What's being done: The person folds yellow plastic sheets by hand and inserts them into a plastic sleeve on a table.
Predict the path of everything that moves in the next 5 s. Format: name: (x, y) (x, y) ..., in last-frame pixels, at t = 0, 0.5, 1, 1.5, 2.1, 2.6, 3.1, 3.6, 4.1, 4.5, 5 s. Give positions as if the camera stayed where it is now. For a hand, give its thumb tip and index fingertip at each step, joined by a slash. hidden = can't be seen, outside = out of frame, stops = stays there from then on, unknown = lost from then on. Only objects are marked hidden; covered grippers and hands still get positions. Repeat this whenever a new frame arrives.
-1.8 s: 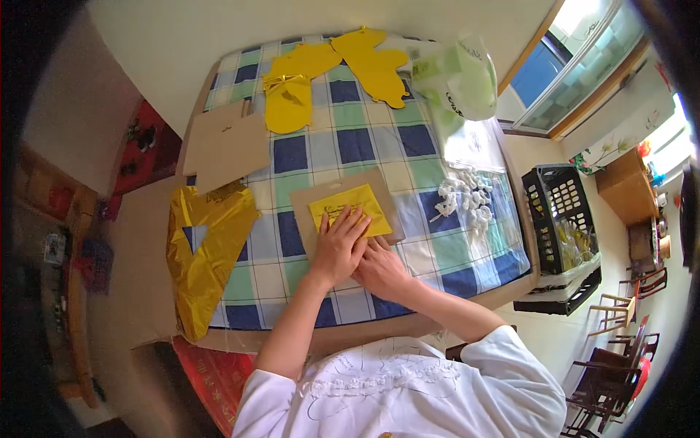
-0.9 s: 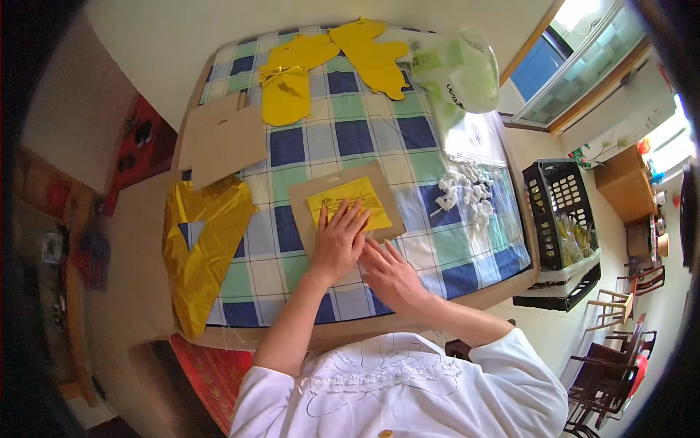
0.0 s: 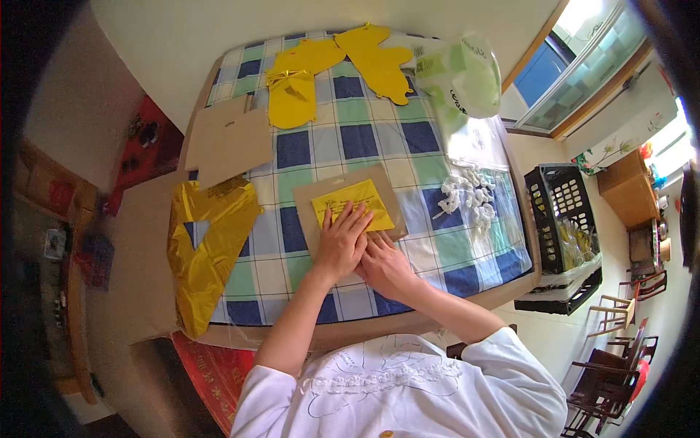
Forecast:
left hand: (364, 234)/(369, 212) (369, 236)/(370, 212) (374, 245)/(373, 217) (351, 250)/(360, 227) (349, 238)/(357, 221) (348, 236)/(357, 220) (348, 237)/(357, 221) (347, 236)/(356, 220) (351, 239)/(357, 222) (362, 251)/(360, 229) (365, 235)/(364, 211)
right hand: (359, 268)/(358, 246) (358, 275)/(354, 254) (390, 243)/(380, 224) (387, 268)/(378, 251) (361, 272)/(362, 245) (350, 274)/(351, 246) (352, 291)/(348, 263) (353, 274)/(353, 245) (354, 274)/(349, 249) (397, 256)/(383, 236) (404, 245)/(393, 226)

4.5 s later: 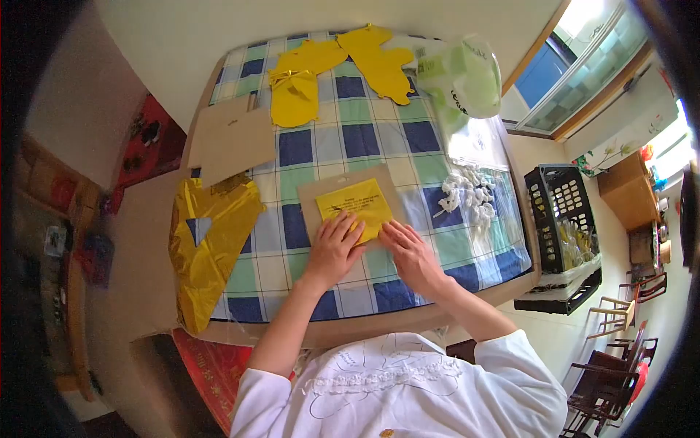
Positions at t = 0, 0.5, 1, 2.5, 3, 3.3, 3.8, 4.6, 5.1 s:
left hand: (364, 248)/(361, 226) (366, 232)/(366, 209) (374, 223)/(372, 196) (377, 225)/(371, 196) (382, 232)/(371, 196) stops
right hand: (398, 253)/(384, 234) (404, 243)/(394, 223) (401, 239)/(395, 225) (383, 275)/(380, 254) (437, 212)/(435, 199) (501, 205)/(505, 205) (419, 255)/(422, 254) (405, 238)/(409, 237) (406, 265)/(409, 260)

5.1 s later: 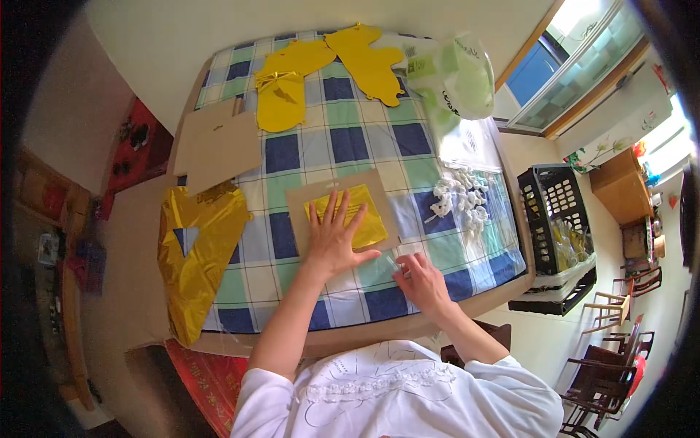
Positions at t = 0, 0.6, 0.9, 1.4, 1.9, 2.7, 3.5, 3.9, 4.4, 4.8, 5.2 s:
right hand: (398, 273)/(401, 268) (404, 255)/(410, 255) (395, 268)/(402, 266) (401, 249)/(409, 248) (398, 245)/(401, 236) (402, 246)/(391, 225) (399, 231)/(403, 231) (395, 237)/(397, 223) stops

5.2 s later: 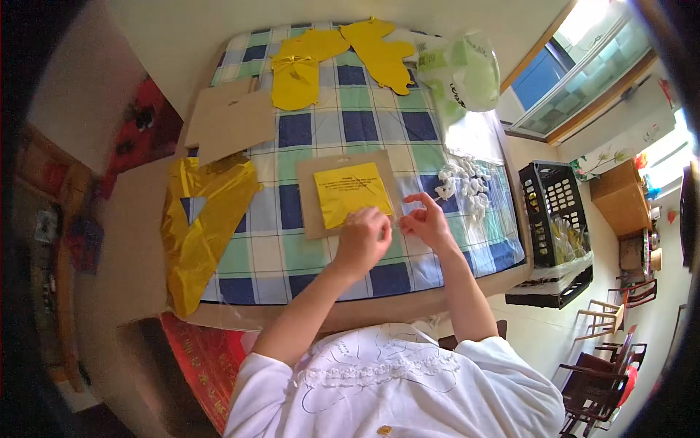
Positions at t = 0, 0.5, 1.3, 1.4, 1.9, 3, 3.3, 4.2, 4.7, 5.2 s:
clear plastic sleeve with cardboard backing and folded yellow foil: (350, 195) (348, 202) (344, 203) (345, 202) (346, 202) (345, 203) (345, 202) (345, 202) (347, 206) (358, 214)
left hand: (388, 230)/(383, 231) (92, 224)/(95, 209) (206, 305)/(208, 303) (149, 283)/(151, 284) (155, 241)/(152, 236) (218, 311)/(213, 306) (218, 310)/(211, 302) (117, 235)/(118, 228) (248, 234)/(244, 223) (328, 265)/(326, 256)
right hand: (403, 218)/(403, 200) (403, 220)/(397, 215) (402, 242)/(398, 237) (403, 242)/(400, 237) (403, 242)/(399, 238) (403, 242)/(399, 239) (403, 242)/(398, 239) (404, 245)/(399, 242) (402, 243)/(403, 238) (414, 252)/(408, 243)

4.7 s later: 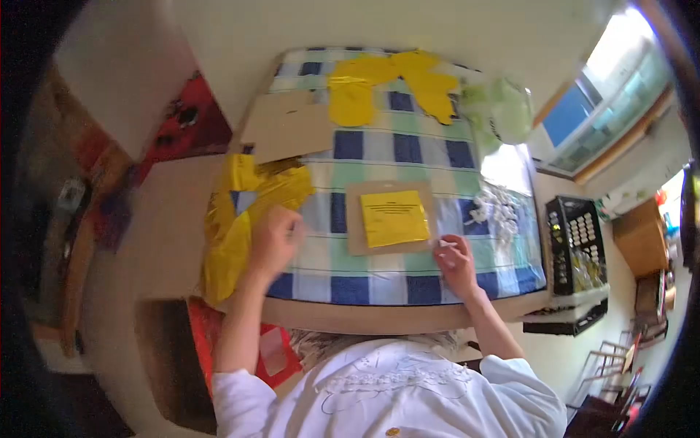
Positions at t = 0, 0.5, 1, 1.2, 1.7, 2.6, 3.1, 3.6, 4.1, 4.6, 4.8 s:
clear plastic sleeve with cardboard backing and folded yellow foil: (392, 218) (403, 225) stops
left hand: (300, 230)/(298, 219) (370, 270)/(370, 261) (383, 252)/(390, 239) (385, 250)/(391, 239) (385, 254)/(391, 240) (392, 249)/(398, 236) (393, 256)/(399, 240) (392, 251)/(397, 241) (391, 261)/(396, 242) (371, 279)/(383, 259) (371, 276)/(387, 260)
right hand: (438, 257)/(440, 252) (449, 265)/(445, 255) (400, 291)/(397, 268) (381, 289)/(384, 262) (430, 279)/(428, 257) (401, 288)/(409, 261) (405, 292)/(406, 269) (392, 278)/(398, 249) (416, 282)/(417, 256) (447, 278)/(435, 261) (440, 264)/(432, 247)

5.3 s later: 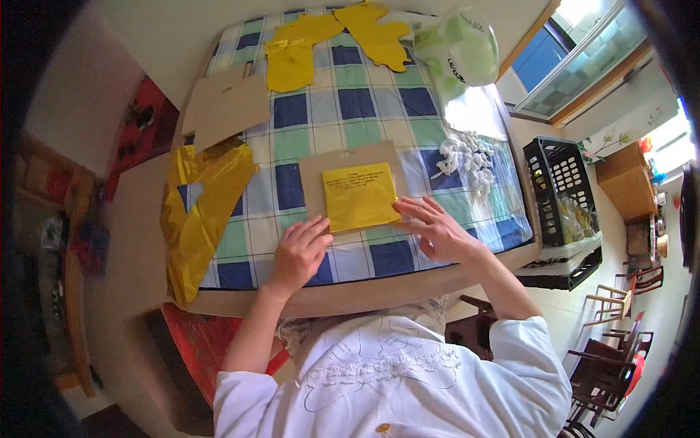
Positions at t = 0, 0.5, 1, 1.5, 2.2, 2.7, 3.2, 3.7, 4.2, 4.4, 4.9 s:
clear plastic sleeve with cardboard backing and folded yellow foil: (355, 193) (356, 194) (356, 194) (354, 193) (351, 190) (351, 191) (350, 192) (348, 184) (221, 248) (117, 292) (106, 332)
left hand: (321, 248)/(328, 238) (324, 245)/(330, 238) (327, 243)/(330, 236) (331, 246)/(332, 239) (329, 232)/(325, 230) (314, 228)/(314, 222) (312, 229)/(311, 222) (314, 227)/(293, 203) (187, 298)/(183, 292) (130, 336)/(132, 333) (163, 331)/(158, 320)
right hand: (420, 236)/(396, 225) (402, 249)/(385, 234) (408, 249)/(391, 231) (403, 234)/(399, 226) (397, 217)/(399, 212) (400, 212)/(402, 198) (405, 206)/(410, 189) (414, 201)/(416, 199) (302, 212)/(292, 200) (163, 276)/(167, 271) (131, 324)/(132, 318)

